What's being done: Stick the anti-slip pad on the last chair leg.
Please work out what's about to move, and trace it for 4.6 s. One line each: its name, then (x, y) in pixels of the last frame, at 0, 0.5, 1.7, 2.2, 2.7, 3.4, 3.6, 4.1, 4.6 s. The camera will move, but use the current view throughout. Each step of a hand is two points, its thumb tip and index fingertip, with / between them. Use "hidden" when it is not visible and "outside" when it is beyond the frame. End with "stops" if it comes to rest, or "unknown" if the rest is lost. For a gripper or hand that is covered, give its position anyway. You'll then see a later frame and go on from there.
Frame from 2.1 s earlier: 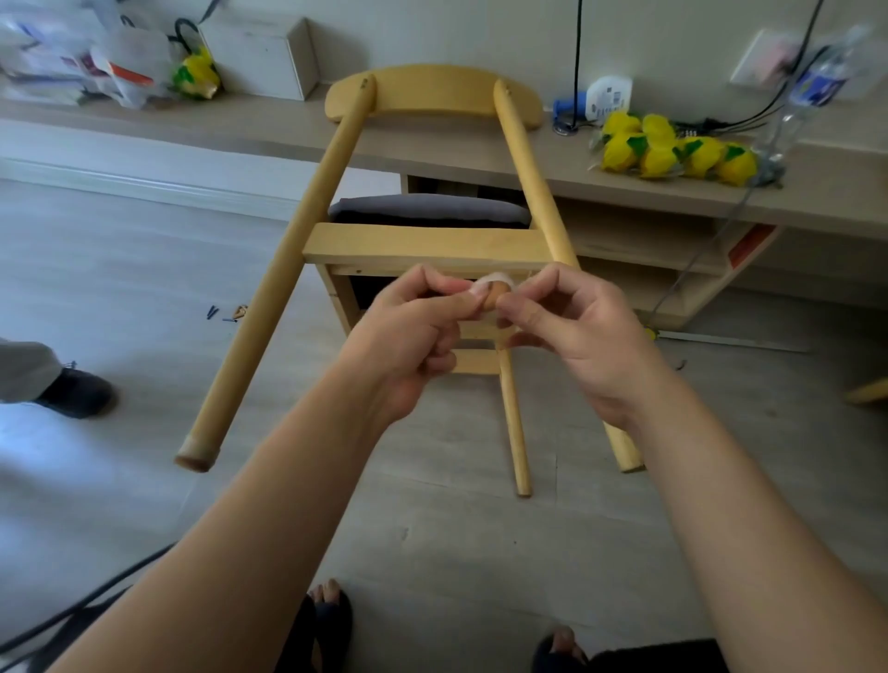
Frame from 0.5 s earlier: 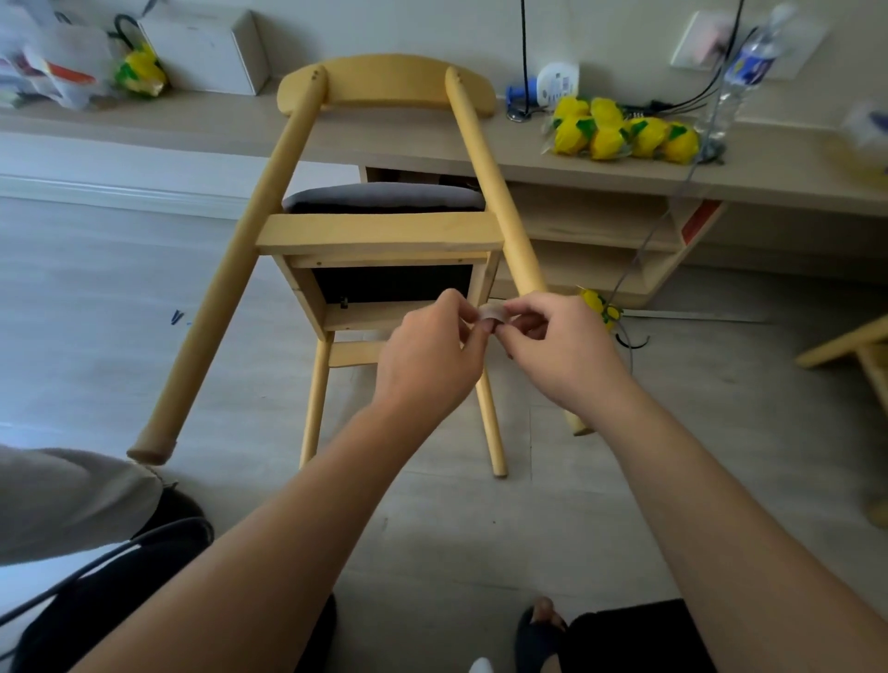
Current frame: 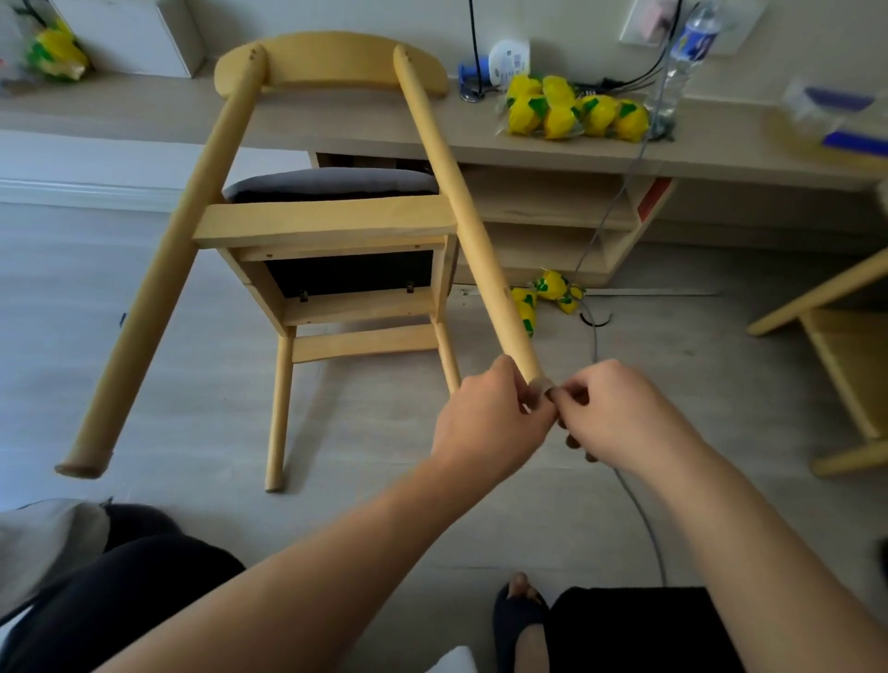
translucent anti-slip leg pad: (541, 391) (551, 422) (546, 412) (547, 410) (548, 409) (543, 412) (536, 412) (539, 410) (540, 405)
left hand: (551, 388)/(527, 398) (556, 422)/(539, 428) (524, 410)/(518, 423) (518, 409)/(517, 413) (534, 403)/(522, 411) (536, 398)/(511, 410) (537, 398)/(510, 415) (531, 391)/(514, 409) (525, 388)/(522, 402)
right hand: (555, 389)/(561, 423) (563, 424)/(574, 450) (562, 419)/(557, 426) (572, 405)/(569, 423) (542, 417)/(557, 419) (534, 427)/(557, 394) (527, 424)/(549, 404) (546, 397)/(542, 398) (544, 384)/(546, 384)

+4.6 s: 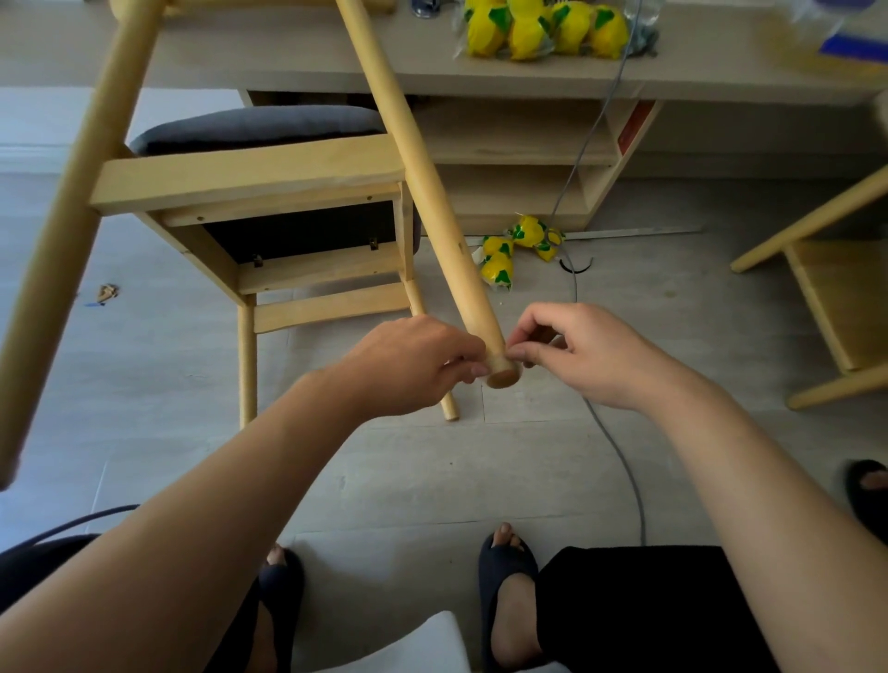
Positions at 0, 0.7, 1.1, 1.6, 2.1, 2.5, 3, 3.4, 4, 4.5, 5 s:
left hand: (485, 356)/(483, 371) (475, 361)/(473, 369) (485, 390)/(475, 390) (495, 377)/(478, 369) (481, 379)/(481, 384) (474, 381)/(482, 389) (479, 370)/(474, 372) (474, 368)/(477, 365) (476, 370)/(478, 369) (473, 362)/(470, 366) (492, 378)/(501, 376)
right hand: (507, 350)/(508, 351) (517, 373)/(513, 374) (515, 357)/(508, 363) (513, 379)/(515, 369) (518, 362)/(511, 359) (519, 359)/(513, 360) (516, 355)/(510, 356) (516, 352)/(518, 356) (517, 351)/(518, 350) (512, 352)/(509, 359) (516, 358)/(510, 365)

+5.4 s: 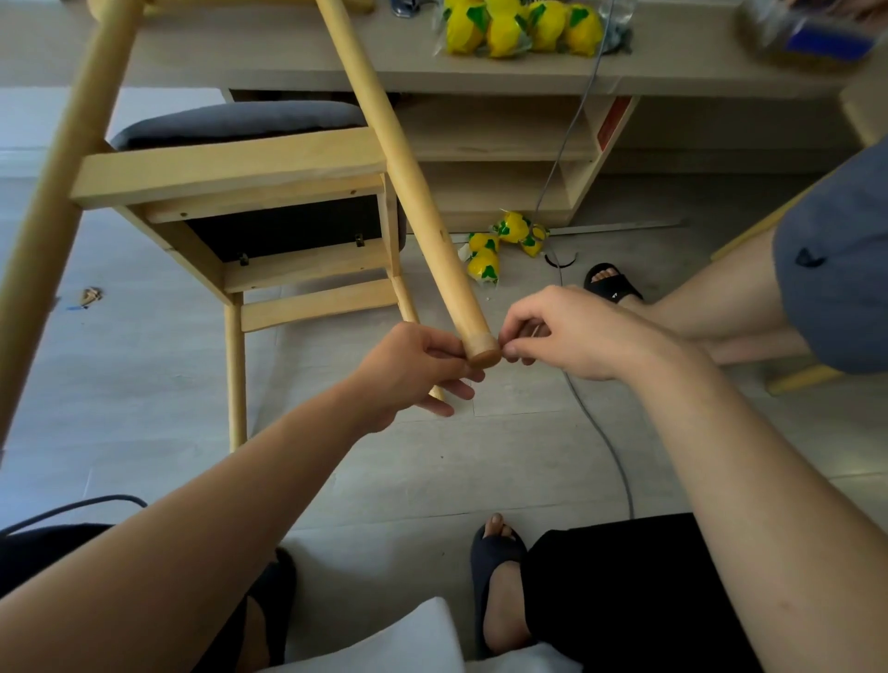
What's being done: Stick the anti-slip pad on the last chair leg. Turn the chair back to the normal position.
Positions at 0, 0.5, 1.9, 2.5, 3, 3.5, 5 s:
wooden chair with grey seat: (229, 165) (229, 165) (218, 165) (233, 207) (223, 310) (217, 307) (161, 221)
left hand: (468, 367)/(480, 363) (475, 359)/(482, 360) (369, 306)/(383, 302) (390, 363)/(405, 346) (517, 446)/(479, 358) (453, 367)/(343, 242) (361, 309)/(312, 244)
right hand: (503, 349)/(499, 351) (504, 338)/(500, 350) (418, 286)/(451, 306) (445, 364)/(472, 379) (464, 487)/(475, 506) (463, 500)/(475, 521) (394, 441)/(413, 435)

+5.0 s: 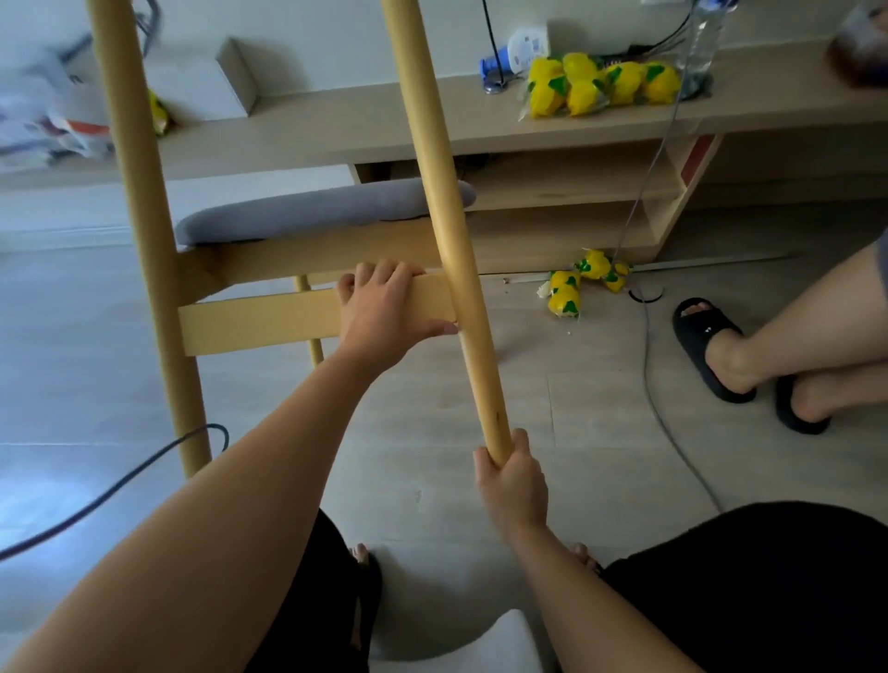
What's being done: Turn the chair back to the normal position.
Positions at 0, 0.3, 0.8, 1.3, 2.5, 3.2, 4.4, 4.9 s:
wooden chair with grey seat: (316, 261) (302, 267) (296, 304) (304, 304) (305, 219) (300, 297) (358, 303) (363, 296)
translucent anti-slip leg pad: hidden hidden (485, 577) (492, 586) (495, 481) (479, 596) (467, 515) (483, 491)
left hand: (459, 325)/(421, 275) (459, 341)/(421, 291) (417, 402)/(422, 339) (387, 395)/(377, 362) (393, 300)/(368, 249) (384, 409)/(378, 364) (376, 394)/(360, 323) (373, 353)/(372, 309)
right hand: (479, 450)/(496, 447) (469, 412)/(495, 393) (425, 270)/(468, 251) (436, 277)/(479, 268) (420, 165)/(463, 141) (416, 232)/(464, 218) (457, 316)/(471, 332) (468, 310)/(501, 307)

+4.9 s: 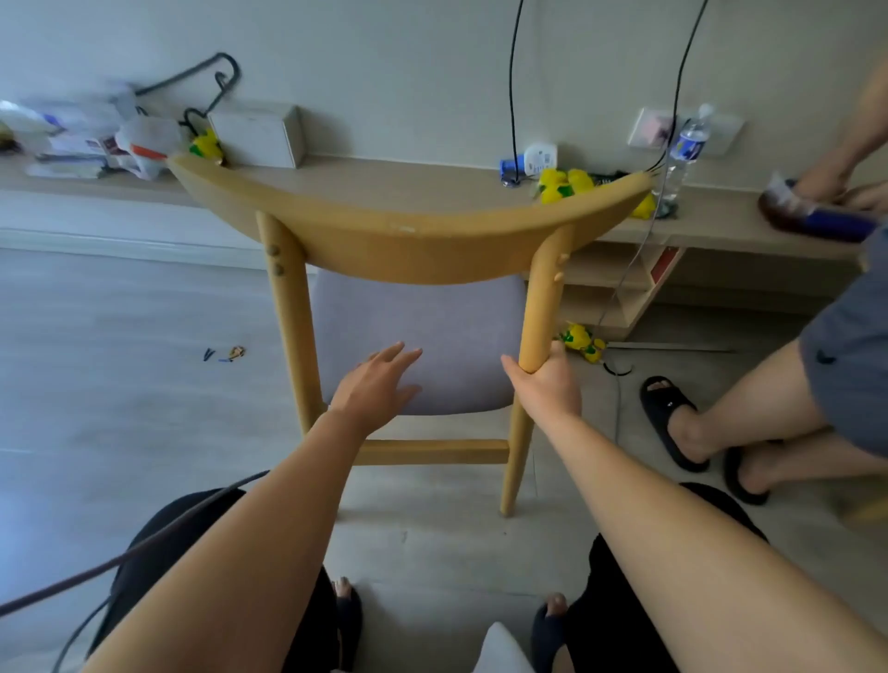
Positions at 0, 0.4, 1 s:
wooden chair with grey seat: (416, 333) (419, 383) (419, 359)
translucent anti-slip leg pad: (505, 511) (531, 604) (529, 574)
left hand: (416, 382)/(417, 345) (368, 294)/(353, 257) (409, 227)/(386, 172)
right hand: (504, 354)/(530, 356) (548, 260)/(610, 229) (463, 201)/(488, 214)

